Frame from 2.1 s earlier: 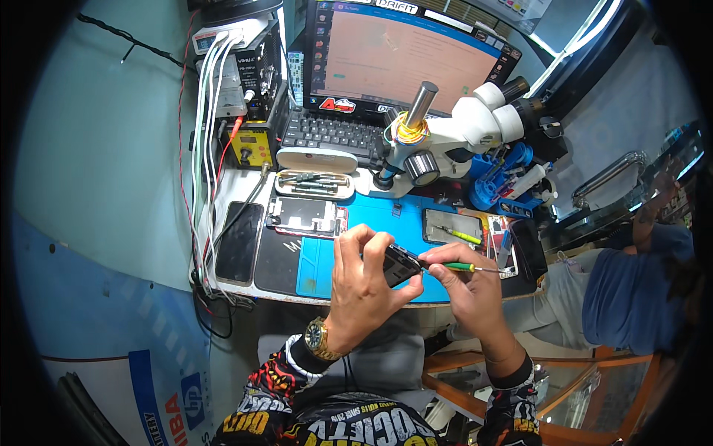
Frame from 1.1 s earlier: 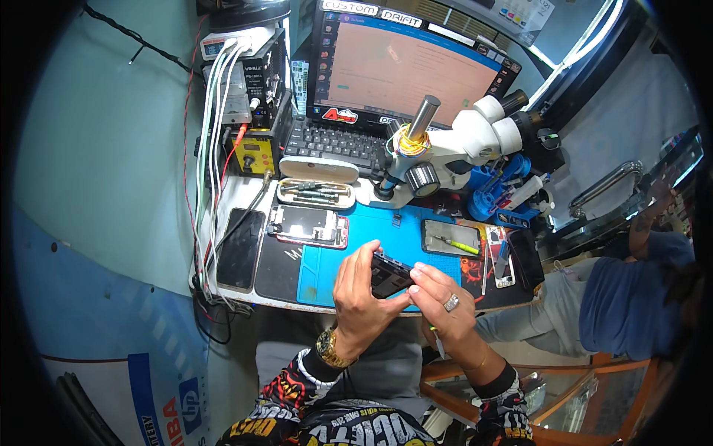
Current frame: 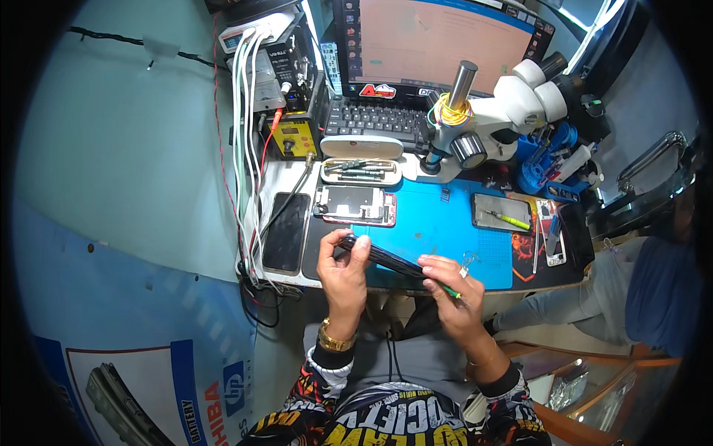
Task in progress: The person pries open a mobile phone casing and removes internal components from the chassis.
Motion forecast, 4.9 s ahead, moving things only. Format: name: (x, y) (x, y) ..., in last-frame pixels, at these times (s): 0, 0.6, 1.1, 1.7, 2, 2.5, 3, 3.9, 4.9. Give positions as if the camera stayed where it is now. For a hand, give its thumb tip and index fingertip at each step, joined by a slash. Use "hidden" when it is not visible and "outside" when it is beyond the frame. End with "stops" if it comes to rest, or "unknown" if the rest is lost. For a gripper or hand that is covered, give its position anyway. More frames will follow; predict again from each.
phone chassis with blue circuit board and battery: (385, 259) (406, 253) (424, 238) (429, 244) (428, 243) (433, 241) (410, 260) (404, 255) (394, 257)
dark phone back casing: (385, 261) (405, 259) (421, 243) (427, 248) (427, 247) (434, 245) (412, 262) (405, 257) (394, 258)
green-handled screwdriver: (450, 291) (469, 272) (467, 262) (485, 263) (481, 262) (495, 231) (503, 257) (474, 244) (461, 222)
left hand: (362, 241)/(352, 232) (348, 241)/(367, 241) (442, 261)/(405, 209) (442, 262)/(409, 212) (447, 259)/(409, 212) (447, 255)/(421, 211) (401, 263)/(414, 250) (392, 258)/(404, 241) (403, 272)/(425, 244)
right hand: (425, 281)/(425, 271) (448, 261)/(448, 248) (445, 245)/(445, 229) (451, 255)/(452, 241) (452, 253)/(450, 239) (466, 233)/(463, 229) (476, 261)/(472, 250) (451, 252)/(447, 247) (448, 232)/(441, 236)

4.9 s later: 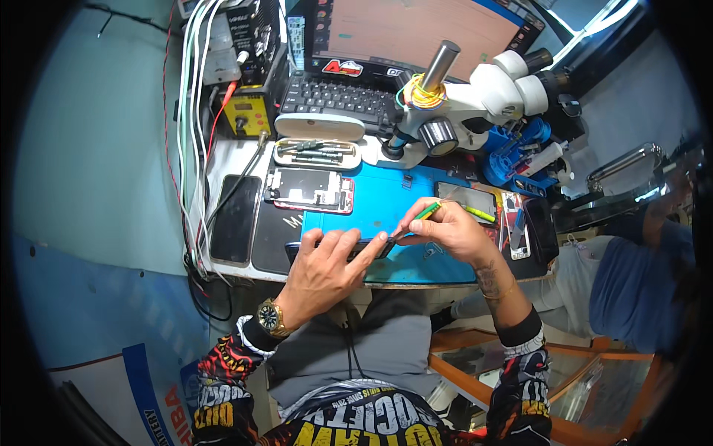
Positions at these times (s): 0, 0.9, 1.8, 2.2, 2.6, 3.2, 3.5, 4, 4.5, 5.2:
phone chassis with blue circuit board and battery: (351, 249) (339, 246) (332, 252) (333, 251) (334, 253) (334, 248) (362, 243) (397, 233) (399, 224) (405, 214)
dark phone back casing: (351, 250) (338, 248) (331, 254) (332, 254) (333, 255) (333, 250) (359, 246) (393, 238) (398, 228) (404, 219)
green-handled screwdriver: (426, 213) (420, 217) (425, 236) (425, 262) (415, 284) (420, 269) (429, 246) (467, 252) (451, 252) (472, 244)
left hand: (360, 264)/(385, 235) (348, 274)/(381, 236) (377, 269)/(372, 247) (376, 267)/(370, 248) (376, 266)/(370, 248) (355, 281)/(376, 242) (354, 264)/(374, 210) (416, 243)/(391, 212) (412, 236)/(398, 203) (413, 230)/(402, 194)
right hand: (411, 223)/(403, 226) (400, 224)/(396, 227) (401, 244)/(393, 245) (410, 258)/(401, 251) (396, 271)/(395, 263) (406, 262)/(398, 254) (408, 239)/(398, 230) (436, 247)/(435, 235) (427, 251)/(428, 233) (445, 233)/(441, 223)

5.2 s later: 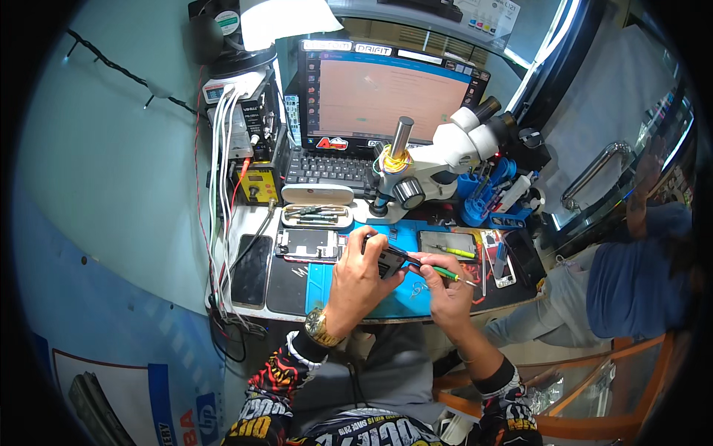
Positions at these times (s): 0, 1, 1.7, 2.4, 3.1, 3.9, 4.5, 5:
phone chassis with blue circuit board and battery: (389, 256) (387, 267) (358, 289) (338, 308) (330, 308) (320, 308) (282, 304) (309, 318)
dark phone back casing: (388, 261) (392, 270) (366, 280) (380, 258) (410, 259) (433, 282) (394, 290) (392, 275)
green-handled screwdriver: (446, 273) (415, 310) (395, 293) (422, 265) (460, 256) (470, 299) (439, 296) (435, 253)
left hand: (398, 270)/(383, 241) (390, 274)/(378, 254) (379, 307)/(344, 263) (353, 334)/(294, 292) (311, 325)/(282, 295) (289, 319)/(278, 292) (238, 302)/(246, 298) (258, 304)/(272, 298)
right hand: (422, 267)/(419, 261) (400, 287)/(405, 280) (378, 298)/(372, 276) (398, 264)/(398, 250) (446, 255)/(441, 252) (462, 296)/(456, 297) (425, 298)/(421, 285) (425, 262)/(420, 245)

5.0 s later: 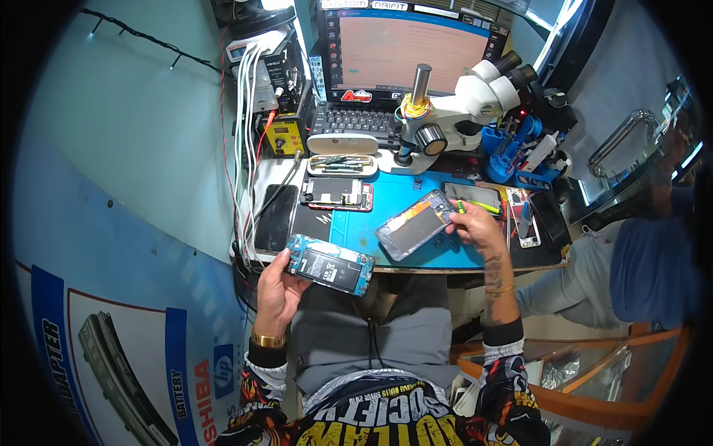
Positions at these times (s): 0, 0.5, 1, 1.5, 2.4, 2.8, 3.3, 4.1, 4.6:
phone chassis with blue circuit board and battery: (330, 265) (348, 281) (322, 305) (330, 287) (365, 266) (380, 272) (396, 268) (367, 259) (417, 237)
dark phone back casing: (416, 225) (396, 232) (349, 231) (328, 227) stops
green-handled screwdriver: (460, 207) (416, 189) (403, 225) (395, 239) (402, 307) (454, 291) (433, 296) (441, 238) (539, 214)
left hand: (280, 251)/(294, 245) (305, 256)/(324, 253) (281, 281)/(297, 277) (286, 268)/(302, 263) (328, 252)/(371, 237) (350, 238)/(394, 243) (393, 251)/(410, 250) (367, 248)/(369, 232) (423, 232)/(431, 219)
right hand: (449, 215)/(446, 200) (409, 201)/(397, 194) (391, 232)/(384, 222) (381, 242)/(387, 224) (389, 306)/(384, 308) (439, 284)/(431, 278) (416, 294)/(412, 289) (439, 241)/(442, 238) (530, 207)/(532, 213)

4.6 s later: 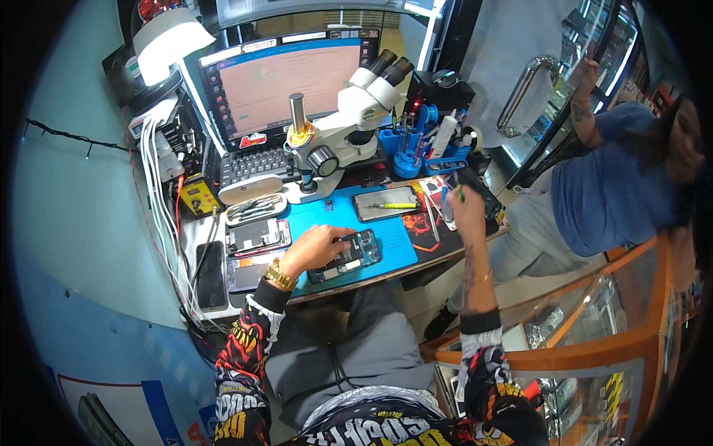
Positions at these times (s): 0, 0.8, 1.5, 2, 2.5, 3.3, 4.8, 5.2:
yellow-handled screwdriver: (398, 205) (398, 205) (398, 206) (380, 230) (374, 236) (362, 241) (370, 234) (372, 233)
left hand: (349, 249)/(354, 235) (288, 316)/(289, 311) (338, 281)/(334, 263) (333, 284)/(318, 267) (326, 288)/(309, 270) (328, 285)/(296, 257) (374, 242)/(372, 230) (351, 271)/(342, 231)
right hand: (449, 192)/(454, 196) (448, 182)/(447, 185) (403, 211)/(408, 205) (390, 237)/(390, 227) (387, 242)/(387, 236) (370, 241)/(372, 231) (369, 248)/(338, 225) (367, 237)/(338, 223)

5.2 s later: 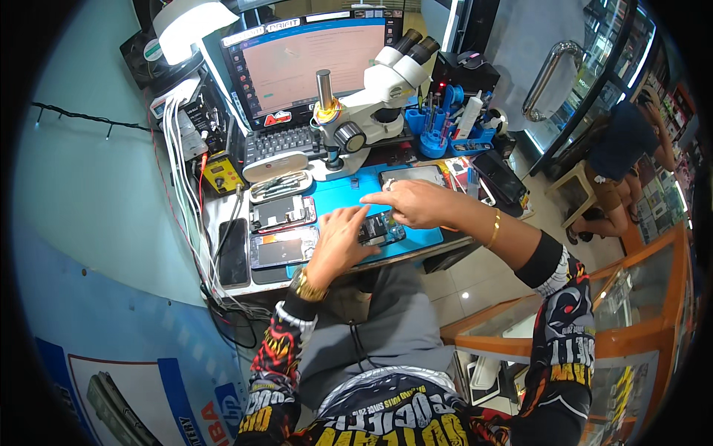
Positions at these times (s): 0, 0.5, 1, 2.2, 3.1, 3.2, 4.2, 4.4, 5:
yellow-handled screwdriver: (399, 211) (402, 210) (404, 209) (377, 217) (376, 221) (375, 223) (343, 237) (344, 241) (339, 226)
left hand: (376, 249)/(368, 208) (357, 261)/(335, 231) (359, 260)/(337, 230) (342, 251)/(339, 250) (339, 248)/(337, 245) (340, 248)/(338, 245) (306, 248)/(303, 244) (301, 250)/(298, 246) (295, 246)/(287, 235)
right hand: (393, 215)/(365, 200) (395, 218)/(384, 205) (403, 213)/(386, 202) (378, 223)/(375, 217) (374, 222)/(376, 218) (372, 224)/(374, 219) (346, 236)/(343, 229) (340, 234)/(331, 227) (343, 231)/(309, 217)

